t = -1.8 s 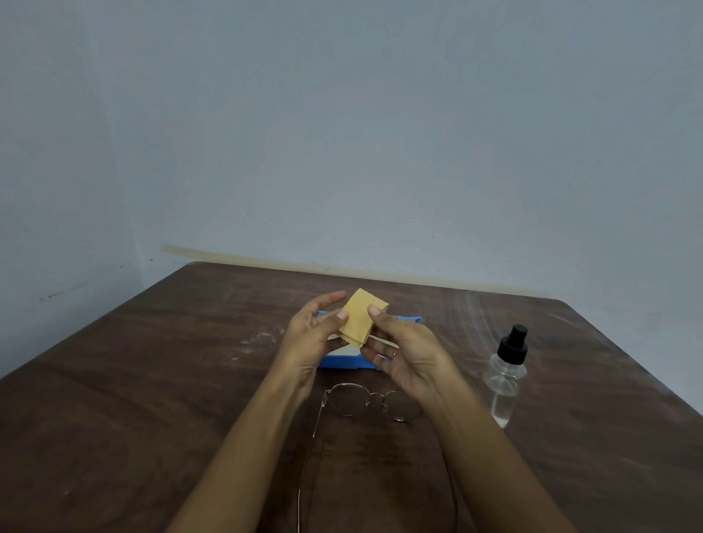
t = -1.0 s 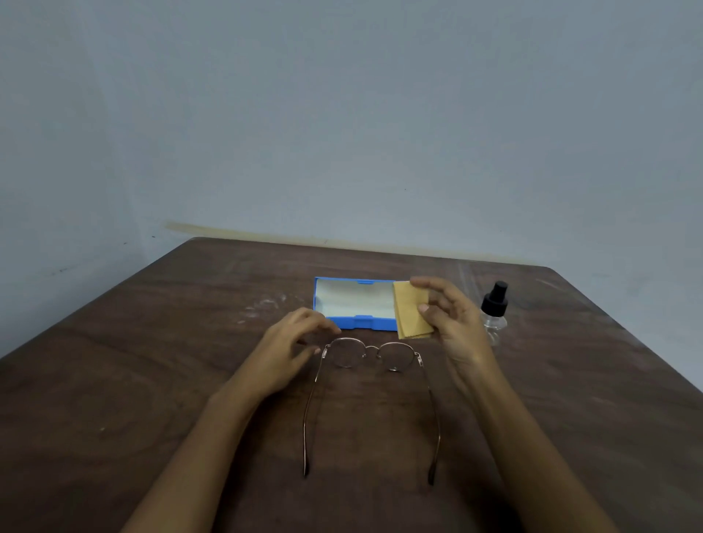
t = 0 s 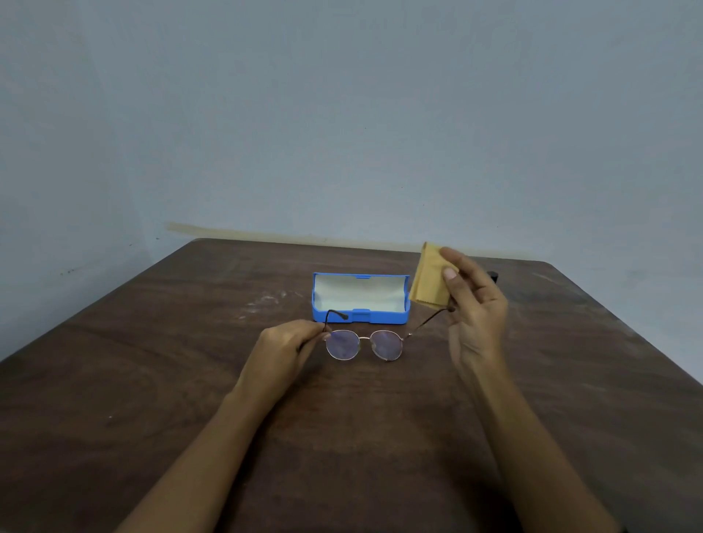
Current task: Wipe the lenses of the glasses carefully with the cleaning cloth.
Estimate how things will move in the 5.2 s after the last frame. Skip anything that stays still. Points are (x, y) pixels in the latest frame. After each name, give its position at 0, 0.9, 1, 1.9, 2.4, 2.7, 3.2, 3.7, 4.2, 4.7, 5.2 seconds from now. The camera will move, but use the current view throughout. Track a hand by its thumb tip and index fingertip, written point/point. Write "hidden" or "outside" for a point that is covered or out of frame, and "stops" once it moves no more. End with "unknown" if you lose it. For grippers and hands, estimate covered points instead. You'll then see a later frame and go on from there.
yellow cleaning cloth: (432, 277) (368, 331) (359, 333) (339, 330) (335, 330) (331, 331) (333, 327) (342, 325) (335, 333) (335, 322) (339, 327)
wire-frame glasses: (365, 341) (360, 341) (352, 341) (362, 324) (360, 324) (361, 328) (362, 327) (359, 324) (356, 325) (363, 322) (356, 320)
left hand: (324, 336)/(327, 333) (330, 320)/(329, 319) (328, 322)/(326, 318) (321, 324)/(321, 319) (309, 325)/(314, 322) (317, 324)/(315, 319) (319, 325)/(319, 320) (317, 323)/(318, 321) (313, 321)/(314, 321) (318, 323)/(320, 320) (312, 320)/(313, 321)
right hand: (444, 268)/(444, 252) (362, 320)/(362, 308) (353, 324)/(349, 318) (348, 350)/(332, 333) (335, 340)/(329, 336) (342, 353)/(327, 341) (341, 351)/(329, 337) (341, 358)/(337, 345) (340, 353)/(332, 353) (344, 337)/(329, 327) (351, 337)/(340, 341)

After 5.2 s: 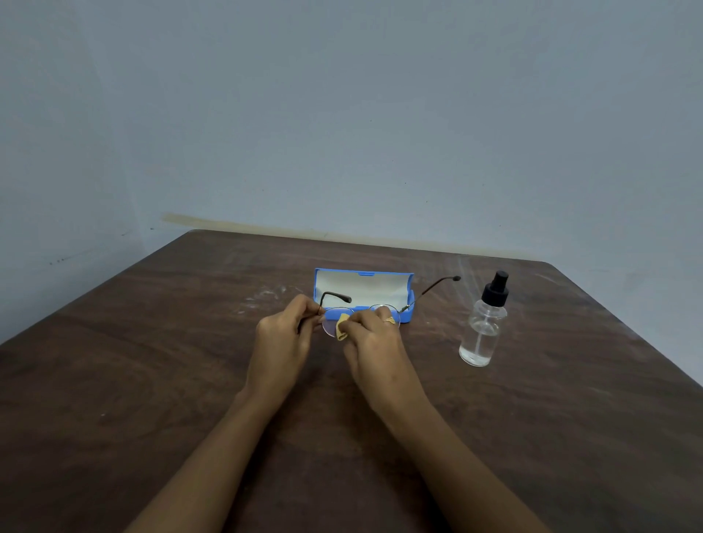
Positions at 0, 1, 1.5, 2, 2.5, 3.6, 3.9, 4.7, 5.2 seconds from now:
yellow cleaning cloth: (344, 325) (371, 315) (371, 328) (361, 332) (367, 320) (378, 317) (411, 299) (375, 310) (321, 296)
wire-frame glasses: (361, 318) (349, 318) (345, 320) (343, 322) (349, 320) (348, 314) (350, 313) (333, 270) (349, 285)
left hand: (315, 318)/(317, 318) (292, 315)/(296, 312) (284, 315)/(293, 311) (288, 312)/(297, 308) (293, 313)/(304, 307) (295, 307)/(299, 300) (304, 307)/(302, 297) (306, 310)/(305, 306) (304, 311)/(311, 308)
right hand: (356, 336)/(345, 340) (373, 329)/(367, 323) (376, 356)/(369, 347) (370, 340)/(359, 344) (373, 344)/(364, 330) (393, 320)/(375, 312) (422, 305)/(406, 279) (387, 308)/(377, 281) (333, 300)/(323, 283)

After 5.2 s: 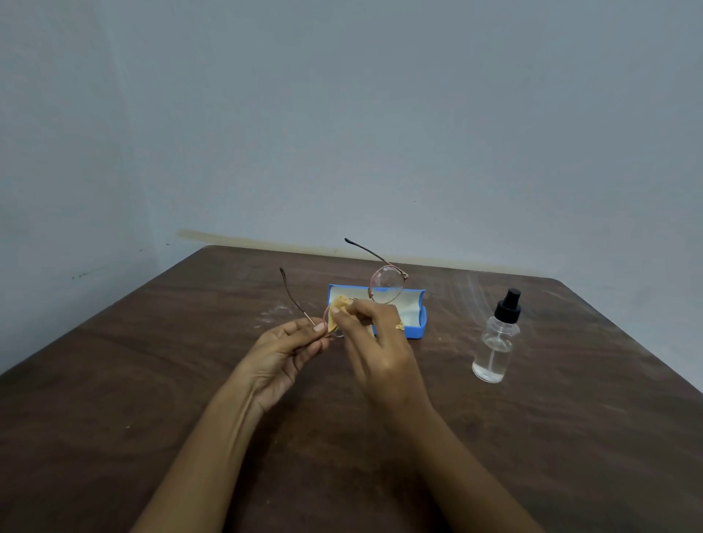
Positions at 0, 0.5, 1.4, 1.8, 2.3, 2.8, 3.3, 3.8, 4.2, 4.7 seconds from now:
yellow cleaning cloth: (341, 311) (355, 318) (358, 322) (334, 327) (359, 322) (334, 335) (363, 325) (355, 329) (399, 301) (381, 318)
wire-frame glasses: (366, 301) (365, 301) (368, 307) (372, 314) (372, 309) (372, 312) (368, 308) (364, 307) (364, 313) (365, 316)
left hand: (323, 326)/(329, 323) (324, 328)/(328, 325) (327, 331)/(330, 328) (325, 335)/(330, 329) (331, 332)/(333, 329) (327, 335)/(332, 329) (328, 332)/(331, 328) (325, 333)/(329, 329) (320, 334)/(326, 327) (330, 339)/(329, 330)
right hand: (353, 315)/(342, 299) (366, 325)/(357, 314) (369, 329)/(361, 310) (346, 338)/(330, 320) (372, 328)/(365, 306) (350, 344)/(334, 324) (373, 336)/(365, 316) (367, 337)/(359, 314) (413, 311)/(409, 282) (396, 322)/(387, 306)

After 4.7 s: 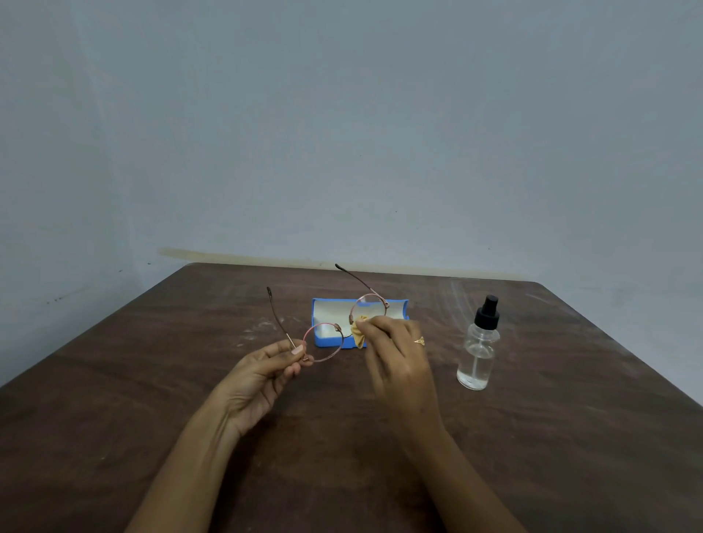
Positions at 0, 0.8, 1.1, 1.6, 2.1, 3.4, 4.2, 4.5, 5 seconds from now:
yellow cleaning cloth: (361, 332) (363, 331) (380, 333) (385, 325) (366, 330) (371, 338) (400, 334) (387, 336) (373, 345)
wire-frame glasses: (346, 331) (349, 336) (348, 337) (350, 338) (351, 339) (354, 343) (358, 347) (358, 349) (353, 344)
right hand: (376, 335)/(367, 319) (377, 339)/(367, 319) (392, 336)/(382, 320) (390, 328)/(390, 303) (379, 336)/(371, 316) (380, 342)/(373, 329) (406, 335)/(399, 323) (394, 338)/(387, 324) (381, 351)/(373, 338)

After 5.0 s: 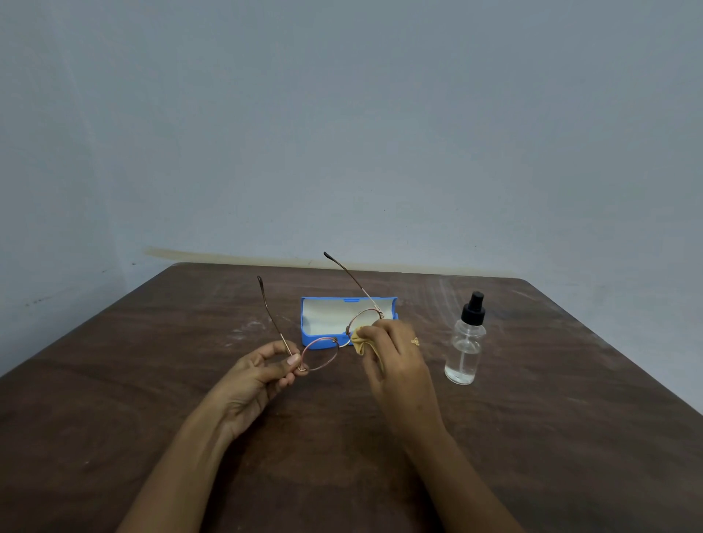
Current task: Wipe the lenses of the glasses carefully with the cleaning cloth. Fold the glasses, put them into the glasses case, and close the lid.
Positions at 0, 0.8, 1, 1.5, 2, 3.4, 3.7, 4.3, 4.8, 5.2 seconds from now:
yellow cleaning cloth: (361, 342) (388, 333) (393, 332) (423, 367) (440, 400) (473, 417) stops
wire-frame glasses: (343, 341) (341, 341) (342, 344) (344, 348) (352, 360) (351, 367) (356, 369) (360, 369) (360, 369) (354, 368)
left hand: (301, 360)/(302, 351) (299, 359)/(299, 351) (299, 360)/(298, 351) (298, 359)/(299, 349) (307, 362)/(310, 353) (304, 358)/(310, 348) (309, 354)/(315, 346) (310, 356)/(321, 351) (305, 355)/(318, 348) (300, 355)/(318, 335)
right hand: (370, 347)/(362, 335) (391, 331)/(385, 316) (401, 323)/(396, 309) (423, 349)/(426, 336) (446, 381)/(450, 368) (400, 349)/(398, 334) (406, 353)/(404, 323) (407, 359)/(381, 334) (408, 363)/(377, 350) (404, 364)/(390, 359)

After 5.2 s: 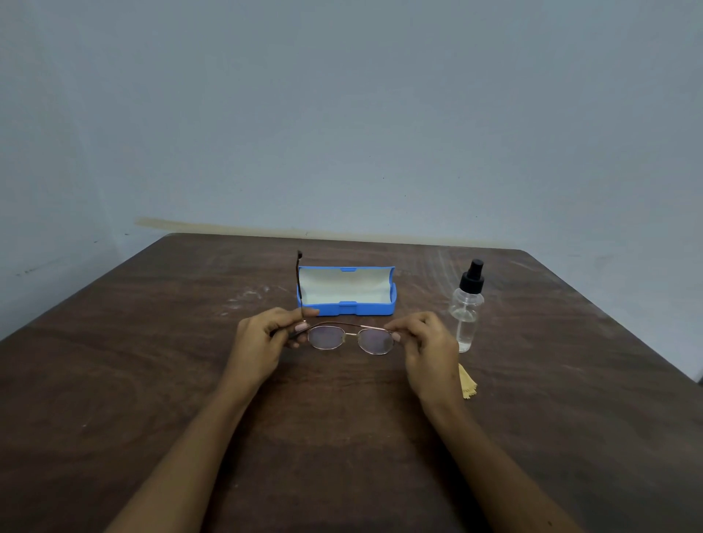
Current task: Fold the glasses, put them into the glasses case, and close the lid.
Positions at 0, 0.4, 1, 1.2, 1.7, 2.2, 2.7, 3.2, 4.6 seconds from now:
wire-frame glasses: (350, 336) (350, 339) (350, 339) (350, 337) (346, 334) (349, 333) (348, 339) (349, 349) (341, 351)
left hand: (295, 323)/(314, 303) (279, 332)/(317, 307) (291, 329)/(315, 310) (300, 329)/(319, 314) (303, 326)/(310, 320) (303, 339)/(307, 326) (307, 347)/(303, 329) (307, 357)/(307, 332) (415, 341)/(414, 327)
right hand: (401, 332)/(387, 327) (401, 333)/(386, 327) (398, 334)/(389, 326) (399, 334)/(389, 318) (400, 320)/(387, 317) (393, 336)/(389, 323) (392, 339)/(390, 328) (396, 349)/(389, 334) (472, 327)/(455, 316)

